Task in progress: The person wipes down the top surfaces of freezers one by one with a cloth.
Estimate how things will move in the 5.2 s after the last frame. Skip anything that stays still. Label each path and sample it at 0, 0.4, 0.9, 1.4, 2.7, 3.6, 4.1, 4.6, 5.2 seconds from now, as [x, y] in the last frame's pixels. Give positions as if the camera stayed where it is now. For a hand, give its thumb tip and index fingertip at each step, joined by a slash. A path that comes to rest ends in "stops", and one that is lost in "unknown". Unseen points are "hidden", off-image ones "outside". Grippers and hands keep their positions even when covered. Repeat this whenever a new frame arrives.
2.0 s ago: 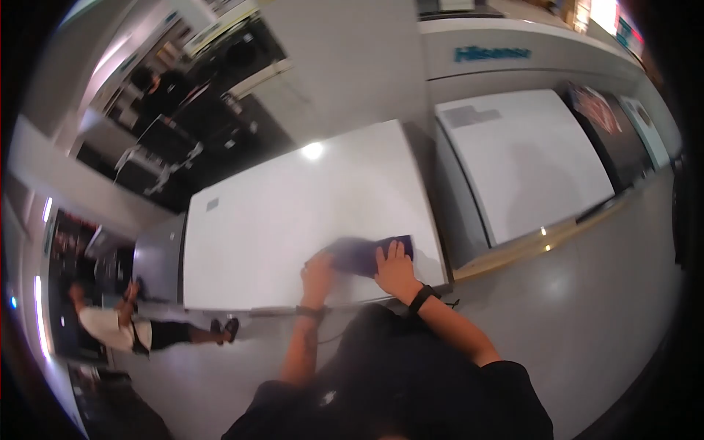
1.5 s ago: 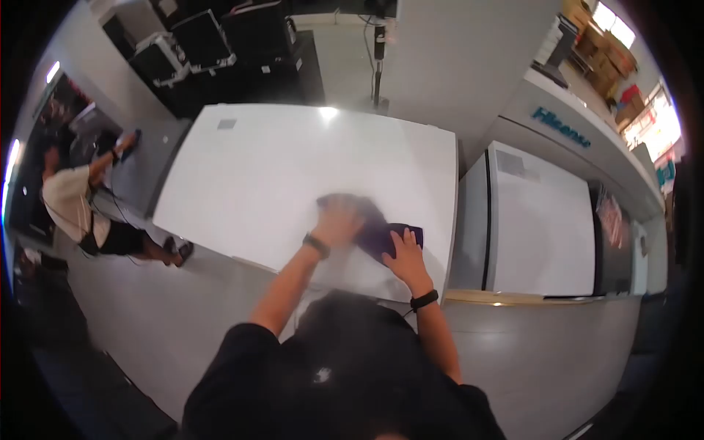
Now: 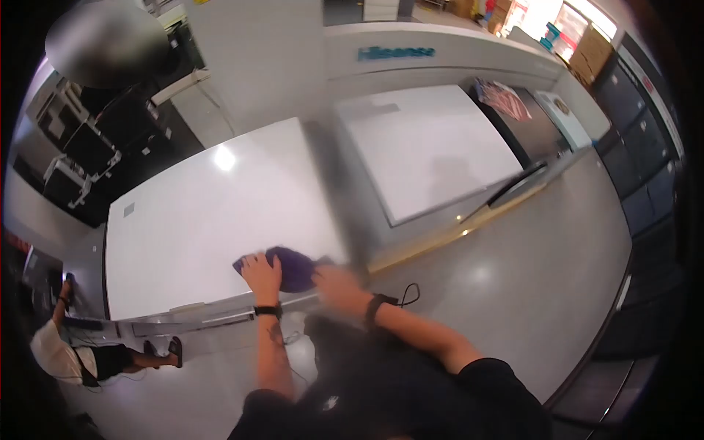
purple cloth: [286, 269] [404, 288] [433, 175] [423, 174] [433, 192] [420, 168] [420, 175] [444, 173] [475, 163]
left hand: [274, 257]/[261, 257] [393, 293]/[380, 290] [400, 175]/[389, 160] [417, 188]/[411, 175] [413, 197]/[404, 192] [407, 188]/[394, 177] [429, 180]/[418, 167] [438, 179]/[427, 165] [473, 171]/[458, 157]
right hand: [325, 287]/[314, 275] [424, 278]/[421, 271] [476, 193]/[477, 176] [442, 187]/[443, 172] [456, 182]/[449, 173] [446, 164]/[442, 148] [456, 178]/[450, 161] [444, 178]/[445, 161] [482, 166]/[479, 153]

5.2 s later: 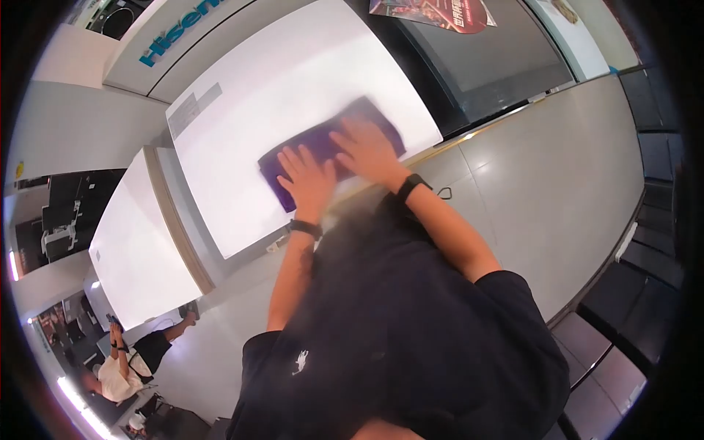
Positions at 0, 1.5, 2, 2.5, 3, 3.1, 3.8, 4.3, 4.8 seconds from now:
purple cloth: [331, 151] [288, 165] [369, 127] [356, 141] [361, 148] stops
left hand: [329, 163]/[300, 147] [285, 178]/[257, 168] [364, 156]/[348, 127] [346, 169]/[338, 143] [349, 176]/[342, 154] stops
right hand: [342, 156]/[336, 132] [297, 172]/[286, 148] [382, 137]/[384, 107] [373, 154]/[375, 121] [374, 147]/[378, 125] [378, 152]/[381, 130] [375, 144]/[379, 121] [392, 143]/[393, 123] [386, 128]/[391, 115]

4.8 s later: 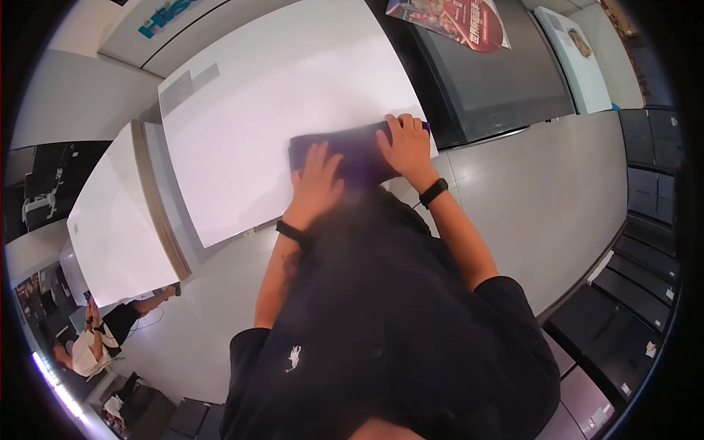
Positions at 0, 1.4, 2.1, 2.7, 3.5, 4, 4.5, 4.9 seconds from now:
purple cloth: [357, 155] [353, 159] [354, 159] [357, 160] [360, 150] [327, 128] [227, 198] [263, 198]
left hand: [339, 182]/[338, 157] [338, 181]/[337, 156] [338, 182]/[338, 157] [338, 183]/[337, 159] [355, 169]/[340, 145] [320, 148]/[304, 130] [209, 212]/[207, 204] [248, 216]/[242, 210]
right hand: [383, 136]/[390, 123] [385, 138]/[389, 119] [388, 141]/[390, 125] [397, 159]/[395, 137] [393, 163]/[393, 126] [356, 148]/[355, 107] [258, 205]/[244, 176] [296, 201]/[285, 164]

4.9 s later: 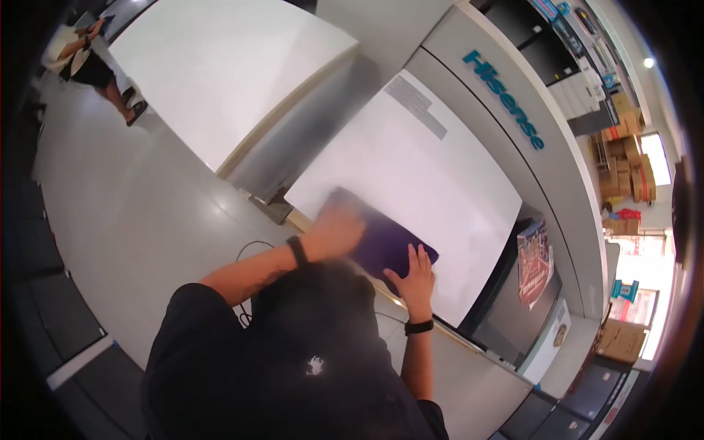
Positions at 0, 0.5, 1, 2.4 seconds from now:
purple cloth: [376, 242] [380, 247] [383, 237] [389, 182]
left hand: [353, 236]/[355, 227] [364, 223]/[372, 210] [367, 201]/[364, 191] [366, 141]/[370, 132]
right hand: [389, 270]/[412, 246] [417, 262]/[425, 254] [431, 251]/[435, 248] [436, 192]/[440, 183]

